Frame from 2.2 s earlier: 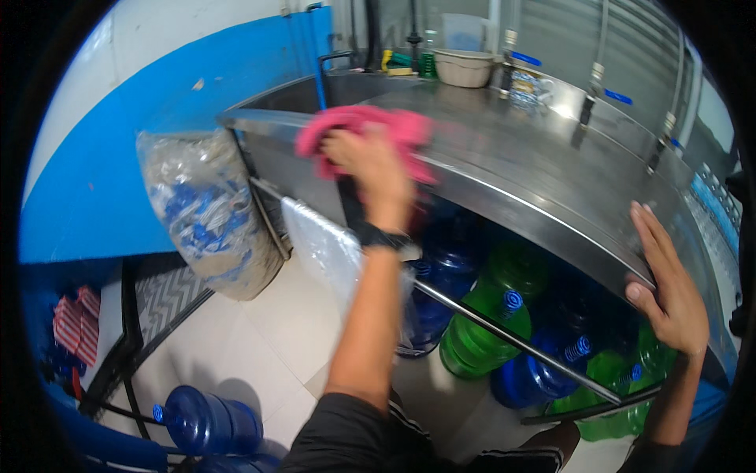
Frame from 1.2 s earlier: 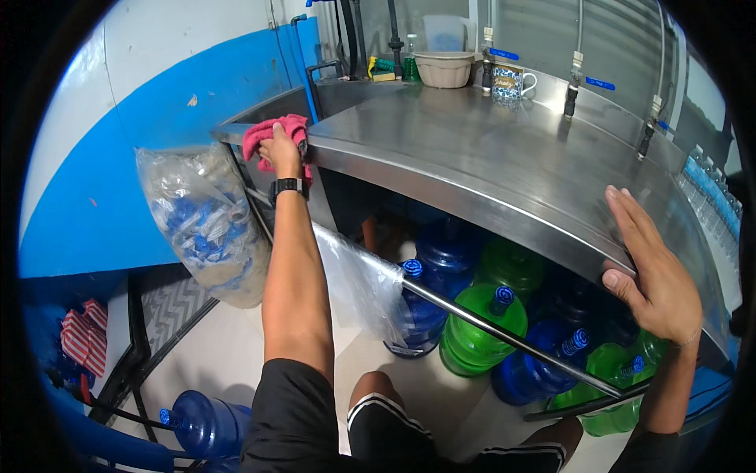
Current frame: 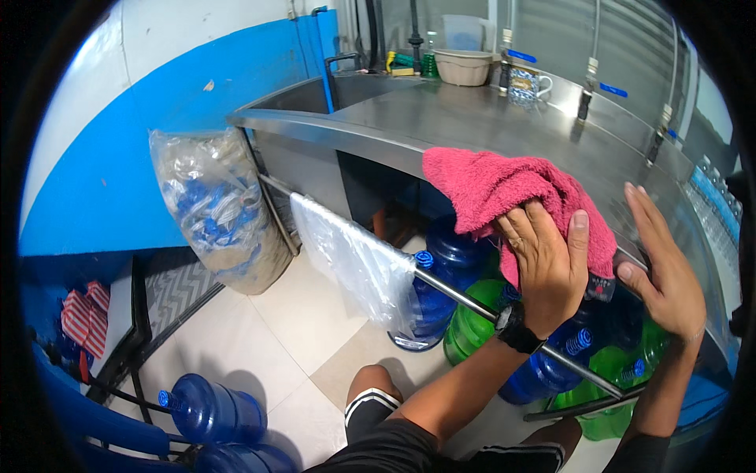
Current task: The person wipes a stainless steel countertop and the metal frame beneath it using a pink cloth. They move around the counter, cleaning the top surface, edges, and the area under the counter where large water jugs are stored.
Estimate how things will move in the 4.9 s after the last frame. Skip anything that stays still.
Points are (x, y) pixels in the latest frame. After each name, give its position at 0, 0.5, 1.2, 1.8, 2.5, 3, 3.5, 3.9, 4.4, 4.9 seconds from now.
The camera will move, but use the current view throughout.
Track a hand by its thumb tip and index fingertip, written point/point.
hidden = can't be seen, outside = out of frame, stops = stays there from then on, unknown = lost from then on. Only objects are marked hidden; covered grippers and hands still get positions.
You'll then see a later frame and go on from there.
pink cloth: (517, 201) (297, 124) (329, 131) (541, 213) (421, 164) (310, 132) (540, 216) (344, 138) (356, 146) (360, 165)
left hand: (576, 218)/(528, 194) (309, 109)/(292, 120) (337, 114)/(315, 125) (587, 234)/(548, 221) (454, 147)/(401, 151) (321, 106)/(304, 121) (591, 235)/(556, 217) (370, 118)/(346, 128) (376, 137)/(353, 136) (393, 162)/(363, 154)
right hand: (618, 275)/(630, 193) (618, 269)/(626, 196) (619, 274)/(627, 198) (619, 271)/(627, 200) (617, 267)/(623, 201) (616, 268)/(620, 208) (622, 270)/(621, 211) (617, 282)/(618, 220) (623, 286)/(622, 221) (631, 282)/(629, 222)

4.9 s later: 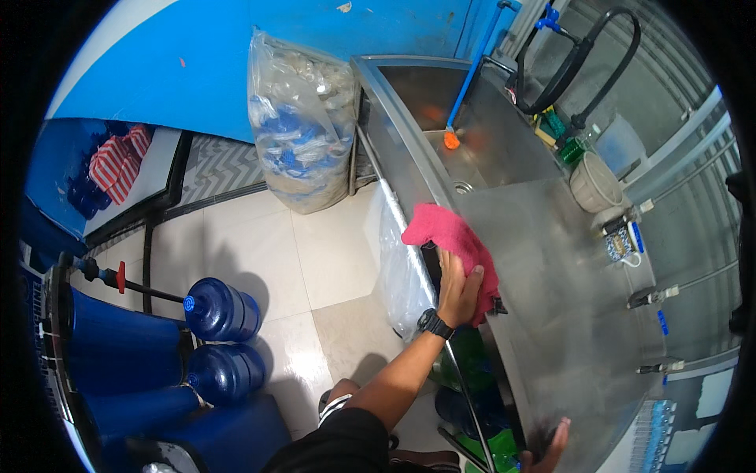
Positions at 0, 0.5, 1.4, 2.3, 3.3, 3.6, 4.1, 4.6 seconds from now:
pink cloth: (455, 248) (437, 225) (362, 79) (362, 83) (373, 117) (388, 152) (409, 139) (402, 119)
left hand: (479, 269)/(463, 238) (451, 229)/(435, 213) (376, 79)/(371, 82) (373, 79)/(364, 80) (383, 129)/(383, 120) (398, 155)/(396, 142) (425, 157)/(423, 148) (415, 121)/(411, 115)
right hand: (524, 451)/(562, 420) (460, 314)/(485, 273) (485, 369)/(502, 330) (445, 275)/(461, 234) (431, 235)/(470, 205) (433, 236)/(475, 207) (438, 252)/(492, 216) unknown

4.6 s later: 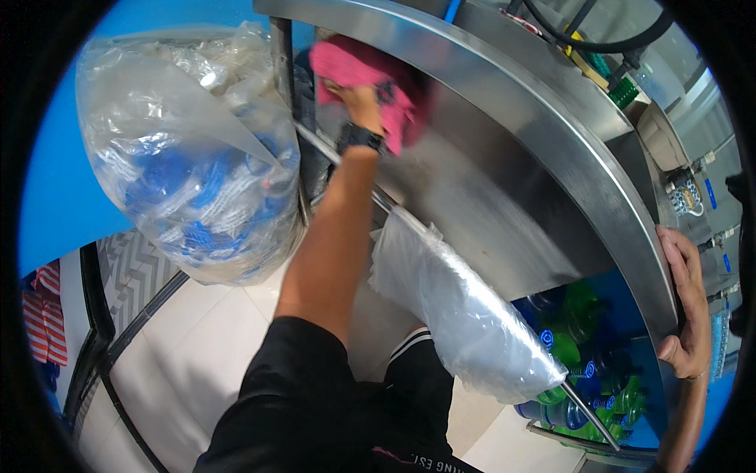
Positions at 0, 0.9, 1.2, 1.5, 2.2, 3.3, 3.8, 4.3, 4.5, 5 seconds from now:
pink cloth: (366, 85) (353, 63) (414, 111) (343, 52) (371, 69) (340, 99) (361, 113) (383, 125) (330, 88) (337, 116)
left hand: (391, 82)/(379, 75) (366, 66)/(350, 49) (441, 129)/(418, 98) (380, 48)/(366, 45) (412, 86)/(402, 82) (367, 88)/(342, 71) (383, 112)/(382, 106) (401, 140)/(393, 114) (360, 92)/(341, 75) (350, 103)/(357, 100)

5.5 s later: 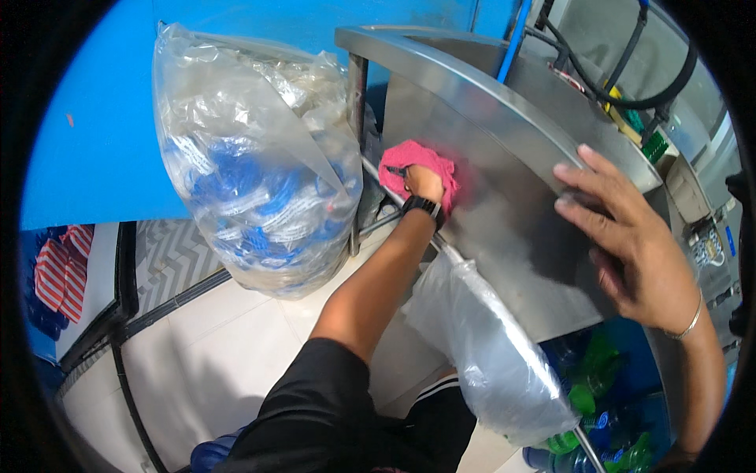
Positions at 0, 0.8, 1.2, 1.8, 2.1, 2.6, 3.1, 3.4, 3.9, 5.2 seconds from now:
pink cloth: (419, 169) (427, 183) (410, 166) (405, 220) (365, 180) (386, 214) (366, 183) (404, 231) (362, 182) (349, 96)
left hand: (414, 161)/(424, 161) (424, 158)/(439, 158) (415, 158)/(422, 159) (404, 211)/(408, 214) (365, 166)/(364, 167) (377, 184)/(379, 178) (366, 173)/(370, 176) (402, 201)/(407, 204) (367, 170)/(369, 176) (360, 99)/(358, 102)
right hand: (622, 255)/(568, 210) (610, 254)/(571, 215) (615, 257)/(571, 214) (612, 260)/(572, 219) (614, 263)/(572, 223) (612, 266)/(572, 223) (614, 263)/(574, 224) (613, 267)/(571, 226) (608, 259)/(571, 222) (606, 258)/(564, 229)

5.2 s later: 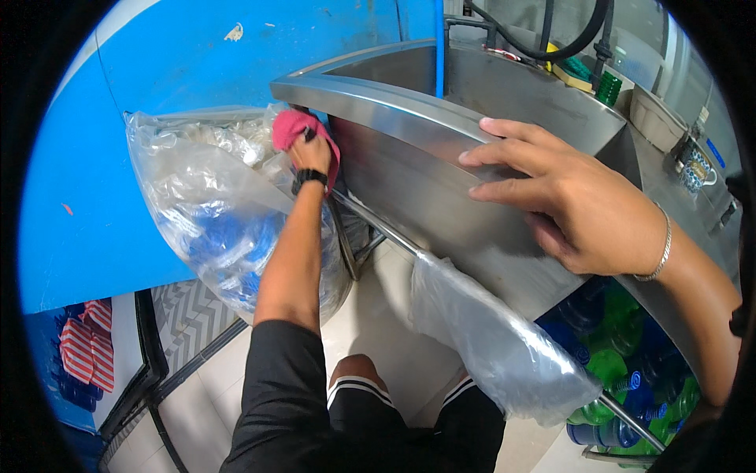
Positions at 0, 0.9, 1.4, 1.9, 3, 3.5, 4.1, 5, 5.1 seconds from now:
pink cloth: (305, 137) (311, 165) (303, 140) (297, 127) (402, 176) (356, 138) (351, 133) (424, 172) (357, 138)
left hand: (315, 138)/(315, 140) (322, 153)/(315, 148) (316, 126)/(310, 122) (313, 118)/(304, 115) (422, 158)/(401, 142) (377, 112)/(384, 114) (386, 126)/(374, 117) (450, 179)/(427, 147) (393, 134)/(372, 119)
right hand: (555, 216)/(492, 201) (561, 222)/(502, 206) (558, 225)/(496, 205) (553, 221)/(491, 201) (547, 215)/(483, 196) (551, 213)/(492, 194) (569, 204)/(496, 191) (566, 212)/(492, 196) (565, 214)/(494, 196)

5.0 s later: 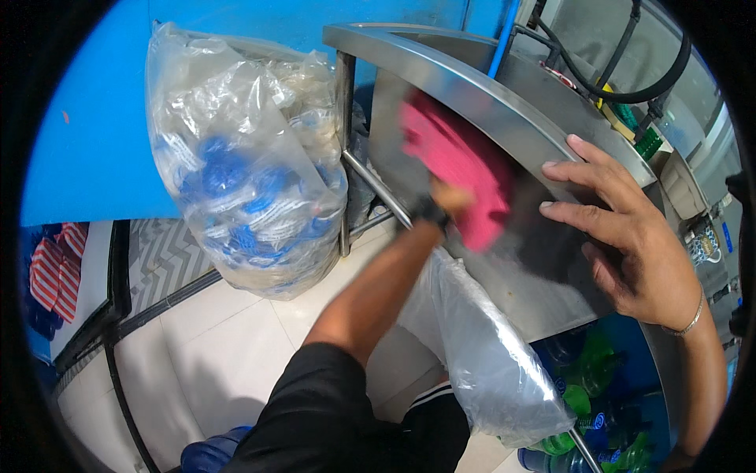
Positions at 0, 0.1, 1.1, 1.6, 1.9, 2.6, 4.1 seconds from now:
pink cloth: (458, 166) (395, 110) (543, 274) (589, 310) (524, 231) (600, 316) (484, 247)
left hand: (483, 180)/(468, 141) (434, 118)/(415, 97) (529, 258)/(529, 245) (608, 327)/(604, 279) (562, 227)/(576, 215) (635, 329)/(638, 276) (517, 248)/(507, 221)
right hand: (613, 252)/(556, 215) (611, 253)/(558, 216) (612, 249)/(554, 210) (594, 238)/(557, 206) (587, 237)/(556, 204) (607, 242)/(553, 206) (610, 248)/(556, 213)

